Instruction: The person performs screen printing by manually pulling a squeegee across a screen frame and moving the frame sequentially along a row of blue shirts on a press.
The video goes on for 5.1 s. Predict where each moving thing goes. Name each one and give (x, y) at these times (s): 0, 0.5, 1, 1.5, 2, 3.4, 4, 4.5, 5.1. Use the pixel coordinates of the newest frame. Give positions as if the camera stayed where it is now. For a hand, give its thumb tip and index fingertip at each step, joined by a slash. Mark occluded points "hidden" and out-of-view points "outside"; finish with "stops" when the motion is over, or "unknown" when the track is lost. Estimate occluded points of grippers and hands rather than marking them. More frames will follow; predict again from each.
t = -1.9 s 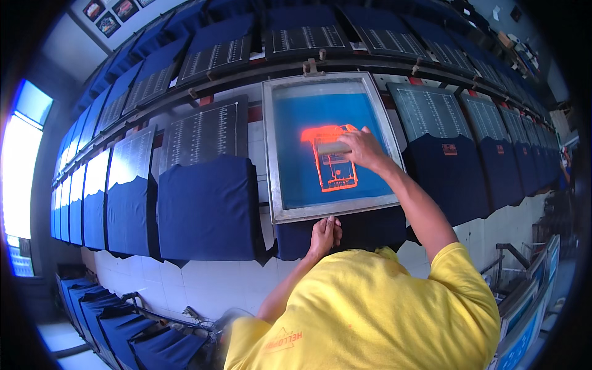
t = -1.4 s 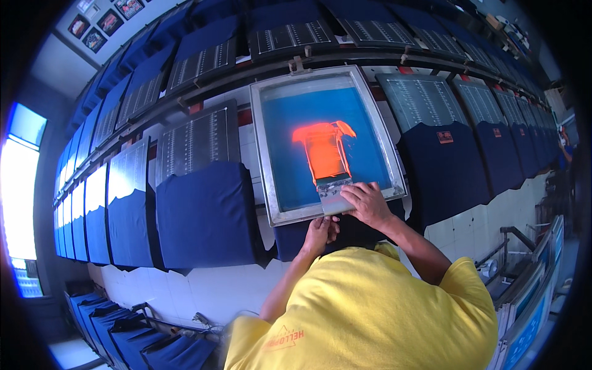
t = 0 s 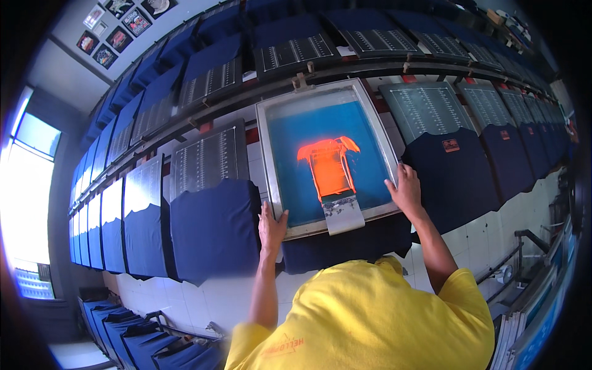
flat gray squeegee: (343, 214) (340, 206) (339, 203) (341, 207) (330, 165) (322, 148) (343, 212) (186, 242) (186, 242)
left hand: (283, 213)/(265, 202) (329, 218)/(331, 204) (327, 214)/(331, 201) (331, 223)/(334, 207) (317, 171)/(320, 160) (311, 152)/(314, 143) (338, 230)/(338, 214) (309, 214)/(298, 197) (287, 210)/(267, 197)
right hand: (389, 179)/(399, 166) (354, 215)/(346, 201) (352, 207)/(347, 198) (356, 211)/(350, 204) (342, 165)/(337, 158) (336, 148)/(336, 144) (354, 222)/(349, 206) (378, 198)/(383, 185) (391, 174)/(401, 169)

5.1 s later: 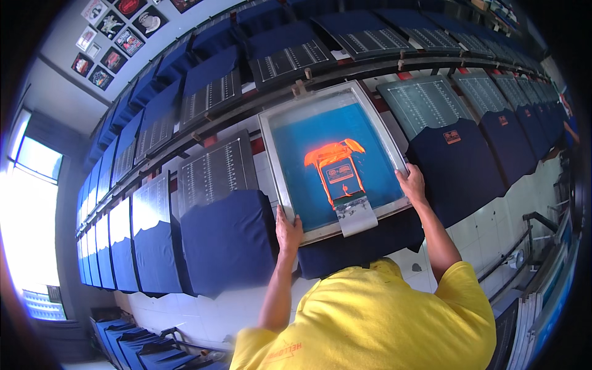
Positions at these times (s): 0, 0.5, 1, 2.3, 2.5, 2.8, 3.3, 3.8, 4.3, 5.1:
metal screen printing frame with blue mesh: (331, 159) (332, 159) (303, 174) (221, 197) (221, 197) (221, 197) (222, 198) (215, 198) (227, 198) (213, 203)
flat gray squeegee: (354, 216) (354, 216) (354, 216) (354, 216) (354, 216) (354, 216) (354, 216) (354, 216) (354, 216) (258, 219)
left hand: (297, 217)/(277, 205) (297, 216)/(277, 203) (268, 236)/(250, 222) (197, 240)/(187, 228) (198, 241)/(189, 229) (199, 241)/(189, 229) (200, 240)/(190, 228) (191, 241)/(182, 230) (194, 239)/(184, 230) (232, 256)/(242, 262)
right hand: (396, 171)/(406, 165) (400, 173)/(407, 164) (385, 192)/(393, 181) (282, 210)/(293, 199) (281, 210)/(291, 201) (279, 212)/(288, 202) (275, 210)/(286, 205) (263, 213)/(273, 203) (239, 241)/(241, 225) (233, 234)/(224, 225)

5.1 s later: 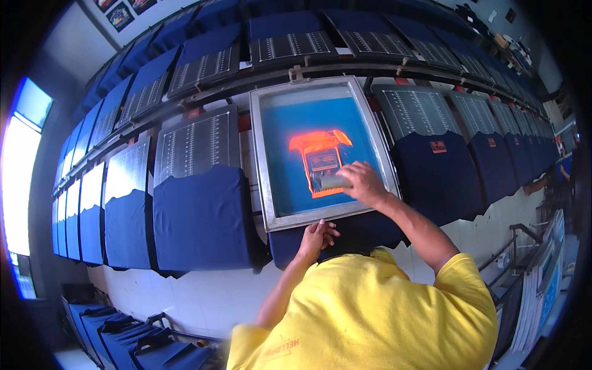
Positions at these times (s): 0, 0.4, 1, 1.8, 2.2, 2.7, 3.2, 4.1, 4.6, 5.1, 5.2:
flat gray squeegee: (337, 181) (325, 142) (334, 190) (335, 204) (335, 204) (335, 204) (331, 198) (320, 152) (331, 195) (320, 141) (319, 136)
left hand: (322, 218)/(332, 226) (325, 220)/(330, 231) (325, 222)/(331, 231) (266, 204)/(262, 196) (272, 204)/(253, 191) (273, 206)/(252, 192) (324, 209)/(327, 195) (309, 159)/(314, 149) (323, 209)/(325, 194) (308, 140)/(310, 135) (308, 135)/(310, 130)
right hand: (344, 187)/(339, 175) (334, 147)/(331, 137) (344, 204)/(338, 187) (383, 176)/(393, 167) (380, 177)/(388, 171) (377, 179)/(389, 165) (347, 206)/(341, 194) (333, 156)/(328, 148) (343, 197)/(339, 192) (331, 143)/(329, 139) (333, 139)/(330, 134)

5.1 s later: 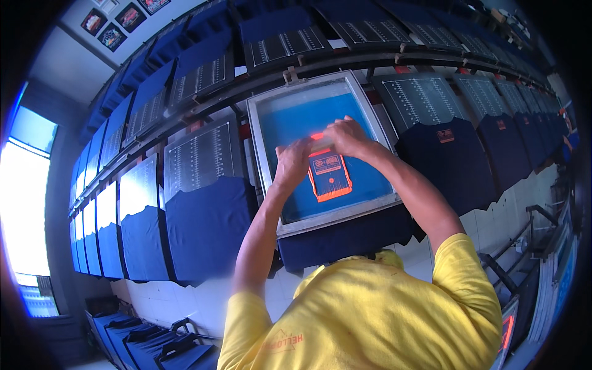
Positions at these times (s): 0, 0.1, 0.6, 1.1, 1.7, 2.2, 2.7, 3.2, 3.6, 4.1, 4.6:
metal screen printing frame with blue mesh: (320, 149) (320, 149) (320, 149) (320, 149) (323, 149) (322, 152) (321, 149) (248, 183) (211, 190) (209, 183) (208, 184)
flat gray squeegee: (320, 144) (319, 140) (333, 191) (339, 208) (342, 212) stops
left hand: (308, 145)/(309, 139) (306, 140)/(309, 135) (326, 203)/(328, 189) (332, 225)/(333, 210) (283, 208)/(265, 196) (281, 204)/(264, 193) (280, 207)/(260, 193) (215, 235)/(202, 223) (186, 234)/(176, 223) (186, 225)/(175, 214) (184, 226)/(178, 214)
right hand: (332, 144)/(330, 141) (333, 140)/(330, 136) (350, 190)/(344, 185) (343, 226)/(345, 201) (389, 170)/(398, 165) (386, 168)/(395, 163) (396, 170)/(403, 164) (327, 202)/(337, 191) (275, 207)/(288, 198) (270, 199)/(281, 192) (266, 201)/(277, 196)

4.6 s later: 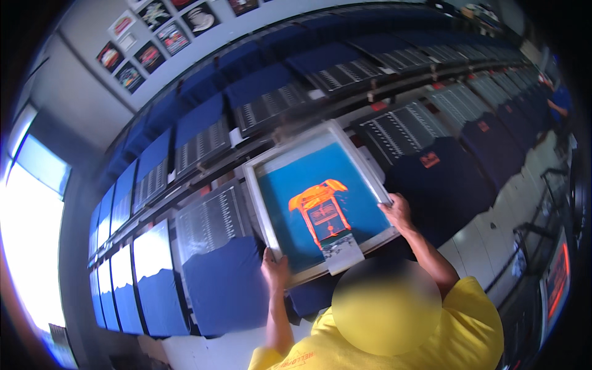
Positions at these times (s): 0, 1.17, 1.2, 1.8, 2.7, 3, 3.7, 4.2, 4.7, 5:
flat gray squeegee: (342, 253) (336, 245) (336, 245) (318, 196) (344, 246) (345, 248) (343, 250) (343, 250) (339, 245) (337, 244)
left hand: (284, 256)/(270, 246) (334, 272)/(344, 272) (335, 271)/(346, 270) (338, 267)/(347, 274) (340, 267)/(348, 270) (342, 274)/(348, 275) (288, 264)/(270, 259) (287, 264)/(267, 258) (331, 263)/(331, 248) (331, 255)/(329, 242)
right hand: (379, 205)/(387, 199) (352, 250)/(340, 240) (351, 249)/(340, 239) (328, 198)/(323, 189) (357, 260)/(346, 244) (354, 261)/(349, 240) (380, 204)/(388, 198) (379, 205)/(387, 192) (359, 252)/(339, 239) (353, 245)/(342, 237)

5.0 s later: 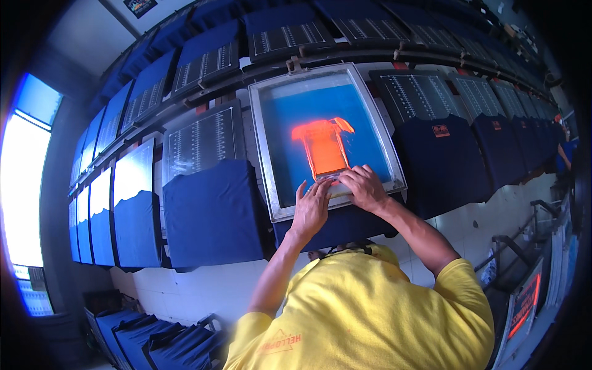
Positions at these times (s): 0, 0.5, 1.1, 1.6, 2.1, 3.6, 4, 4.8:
flat gray squeegee: (335, 186) (325, 158) (338, 197) (319, 138) (320, 135) (334, 200) stops
left hand: (328, 196)/(329, 181) (314, 166)/(318, 155) (327, 207)/(330, 192) (308, 138)/(311, 132) (308, 142)/(314, 131) (283, 195)/(261, 182) stops
right hand: (351, 191)/(343, 179) (339, 156)/(334, 152) (349, 191)/(344, 187) (334, 136)/(331, 134) (338, 132)/(335, 130) (389, 164)/(397, 161) (385, 158)/(395, 155) (389, 157)/(393, 152)

